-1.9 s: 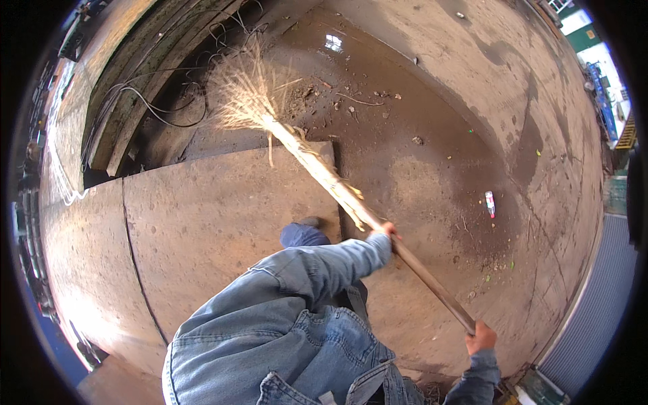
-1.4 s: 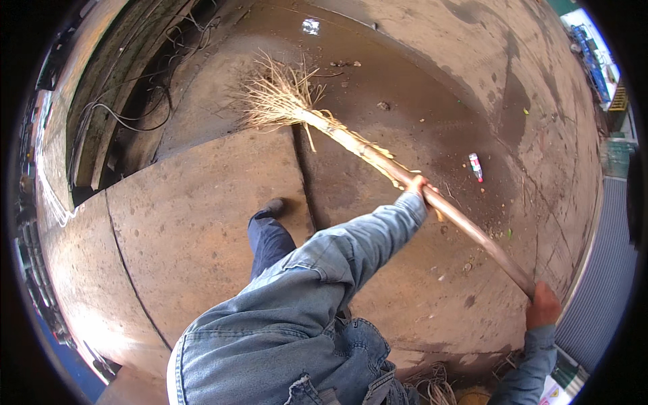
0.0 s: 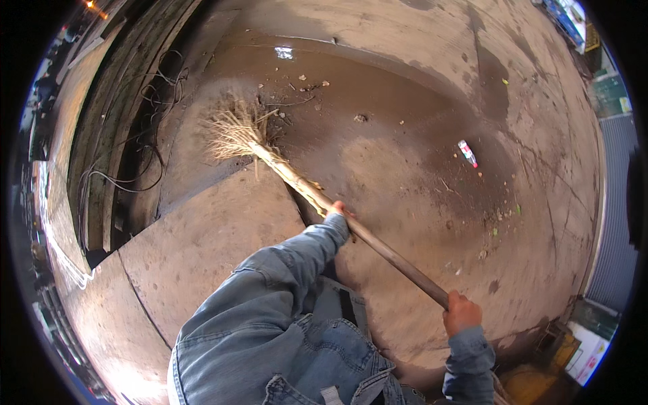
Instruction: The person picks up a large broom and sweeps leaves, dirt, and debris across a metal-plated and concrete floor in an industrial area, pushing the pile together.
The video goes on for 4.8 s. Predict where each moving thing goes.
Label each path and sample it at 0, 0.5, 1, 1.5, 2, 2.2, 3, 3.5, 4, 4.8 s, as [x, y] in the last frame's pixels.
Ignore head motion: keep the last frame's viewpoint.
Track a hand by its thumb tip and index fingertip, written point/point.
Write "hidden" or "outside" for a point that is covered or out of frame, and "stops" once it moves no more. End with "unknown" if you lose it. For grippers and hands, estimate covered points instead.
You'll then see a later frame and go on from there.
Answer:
large twig broom with wooden handle: [326, 207] [393, 328] [320, 271] [204, 164] [273, 242] [303, 299] [315, 289] [369, 290] [412, 304] [443, 328]
plastic bottle with red and white label: [468, 154] [468, 154] [468, 154] [468, 154] [468, 154] [468, 154] [468, 154] [468, 154] [539, 233] [518, 187]
pile of leaves, dirt and debris: [283, 109] [394, 222] [379, 147] [379, 147] [379, 147] [394, 206] [432, 229] [465, 219] [491, 238] [504, 247]
left hand: [342, 205]/[345, 209] [411, 381]/[409, 384] [349, 322]/[350, 325] [227, 166]/[228, 172] [291, 280]/[289, 284] [298, 345]/[295, 347] [323, 309]/[318, 311] [363, 323]/[359, 326] [404, 343]/[395, 344] [443, 326]/[442, 326]
right hand: [448, 311]/[453, 304] outside outside [246, 297]/[256, 294] [286, 404]/outside outside outside outside outside [480, 395]/[485, 392]

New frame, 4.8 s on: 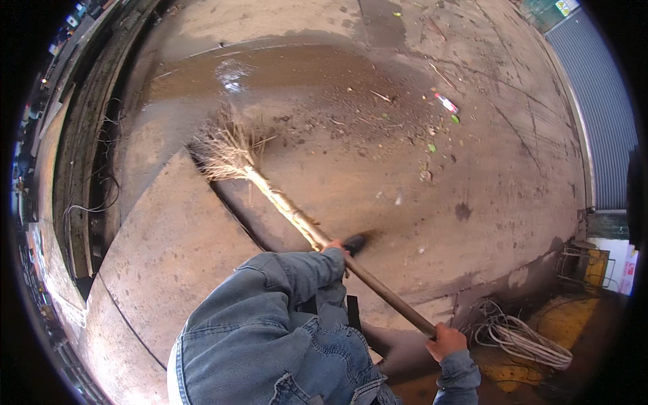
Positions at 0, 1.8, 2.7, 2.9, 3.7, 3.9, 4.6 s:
large twig broom with wooden handle: [316, 236] [478, 165] [471, 120] [486, 130] [506, 175] [515, 187] [547, 114]
plastic bottle with red and white label: [447, 103] [447, 103] [447, 103] [447, 103] [447, 103] [447, 103] [490, 91]
pile of leaves, dirt and debris: [380, 124] [463, 108] [448, 95] [448, 100] [479, 126] [479, 126] [517, 110]
thin brown stick: [442, 75] [442, 75] [442, 75] [442, 75] [442, 75] [442, 75] [516, 78]
left hand: [346, 248]/[346, 248] [488, 188]/[485, 189] [464, 135]/[463, 140] [489, 151]/[483, 153] [487, 178]/[486, 182] [487, 189]/[485, 191] [553, 124]/[551, 128]
right hand: [431, 344]/[441, 338] [562, 234]/[564, 232] [548, 189]/[548, 190] [548, 215]/[548, 215] [561, 203]/[559, 199] [565, 187]/[564, 183] [586, 175]/[588, 175]

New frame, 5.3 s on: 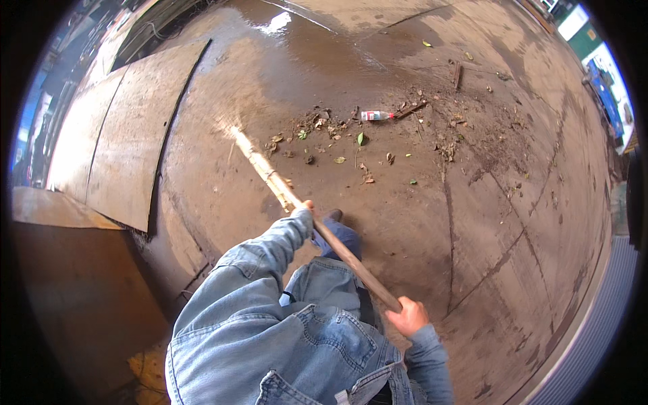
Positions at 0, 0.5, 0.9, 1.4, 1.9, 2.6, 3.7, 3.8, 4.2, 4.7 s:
large twig broom with wooden handle: [295, 204] [397, 233] [499, 191] [420, 190] [431, 227] [553, 234] [549, 198] [560, 187] [566, 195] [542, 251]
plastic bottle with red and white label: [377, 115] [377, 115] [540, 99] [578, 109] stops
pile of leaves, dirt and debris: [324, 130] [375, 131] [507, 127] [490, 129] [490, 129] [546, 163] [537, 134] [542, 135] [552, 146] [552, 146]
thin brown stick: [411, 109] [411, 109] [474, 114] [433, 116] stops
left hand: [319, 204]/[321, 209] [413, 246]/[413, 250] [504, 216]/[499, 224] [436, 210]/[435, 216] [416, 227]/[418, 231] [554, 244]/[551, 248] [542, 204]/[542, 207] [557, 195]/[557, 198] [571, 204]/[568, 208] [523, 248]/[521, 250]
right hand: [392, 313]/[403, 309] [496, 331]/[501, 327] [504, 336]/[510, 338] [477, 317]/[481, 317] [529, 263]/[531, 258] [559, 336]/[562, 335] [594, 250]/[597, 248] [597, 252]/[600, 251] [594, 262]/[595, 261] [587, 250]/[587, 246]

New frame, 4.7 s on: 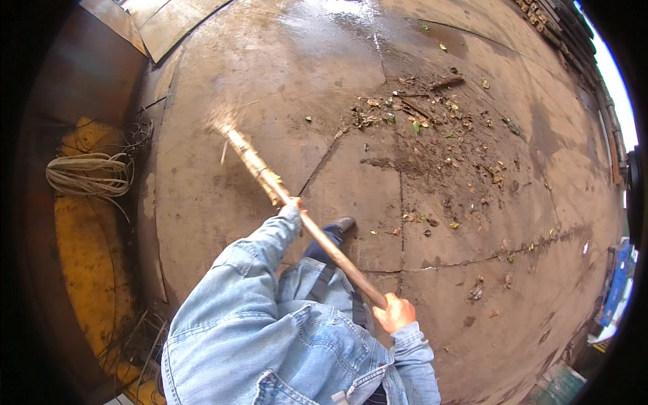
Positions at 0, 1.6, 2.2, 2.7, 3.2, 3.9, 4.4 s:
large twig broom with wooden handle: [287, 200] [267, 159] [394, 189] [394, 247] [382, 287] [555, 275] [510, 307]
pile of leaves, dirt and debris: [440, 137] [440, 137] [451, 120] [455, 144] [455, 144] [550, 207] [551, 228]
left hand: [300, 201]/[299, 203] [279, 164]/[280, 169] [404, 217]/[398, 219] [402, 267]/[397, 270] [368, 259]/[368, 262] [551, 280]/[548, 282] [514, 313]/[509, 315]
right hand: [379, 307]/[390, 304] [350, 247]/[364, 242] [381, 352]/[393, 348] [389, 387]/[399, 384] [468, 358]/[473, 352] [550, 372]/[555, 370] [525, 373]/[527, 370]

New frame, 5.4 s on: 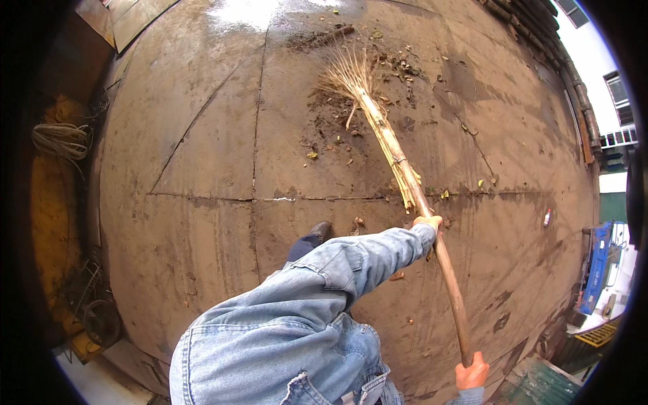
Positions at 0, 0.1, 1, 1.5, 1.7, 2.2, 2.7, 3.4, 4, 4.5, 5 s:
large twig broom with wooden handle: [416, 194] [407, 199] [394, 196] [392, 217] [354, 257] [274, 331] [225, 325] [132, 215] [123, 189] [160, 153] [145, 122]
pile of leaves, dirt and debris: [370, 86] [373, 83] [377, 70] [356, 93] stops
left hand: [436, 222]/[434, 226] [428, 228]/[425, 233] [415, 216]/[414, 220] [422, 242]/[420, 246] [385, 263]/[386, 267] [290, 304]/[293, 307] [239, 296]/[243, 296] [140, 195]/[146, 194] [125, 166]/[127, 164] [173, 151]/[174, 148] [145, 119]/[147, 118]
right hand: [464, 363]/[472, 362] [457, 363]/[464, 361] [480, 348]/[491, 341] [467, 339]/[472, 332] [468, 332]/[471, 327] [407, 288]/[406, 280] [276, 230]/[271, 221] [160, 93]/[161, 92] [119, 84]/[120, 81] [117, 95]/[117, 100] [132, 55]/[131, 59]

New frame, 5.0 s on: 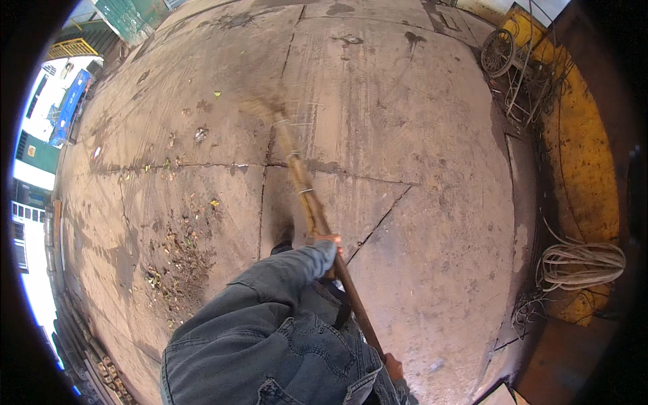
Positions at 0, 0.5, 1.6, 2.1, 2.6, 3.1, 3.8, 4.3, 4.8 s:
large twig broom with wooden handle: [320, 225] [304, 224] [330, 214] [408, 125] [311, 86] [257, 106] [375, 54] [303, 66] [222, 89]
pile of leaves, dirt and debris: [180, 258] [180, 258] [180, 258] [180, 258] [180, 258] [184, 124] [175, 257] stops
left hand: [336, 238]/[336, 240] [324, 249]/[324, 253] [350, 235]/[350, 236] [416, 151]/[412, 153] [329, 108]/[330, 113] [259, 129]/[261, 133] [391, 77]/[388, 78] [327, 79]/[326, 83] [237, 112]/[239, 114]
right hand: [375, 363]/[382, 358] [350, 381]/[359, 380] [365, 370]/[376, 365] [368, 246]/[381, 253] [365, 139]/[378, 138] [362, 99]/[365, 96] [409, 130]/[417, 139] [377, 94]/[384, 100] [310, 40]/[312, 42]

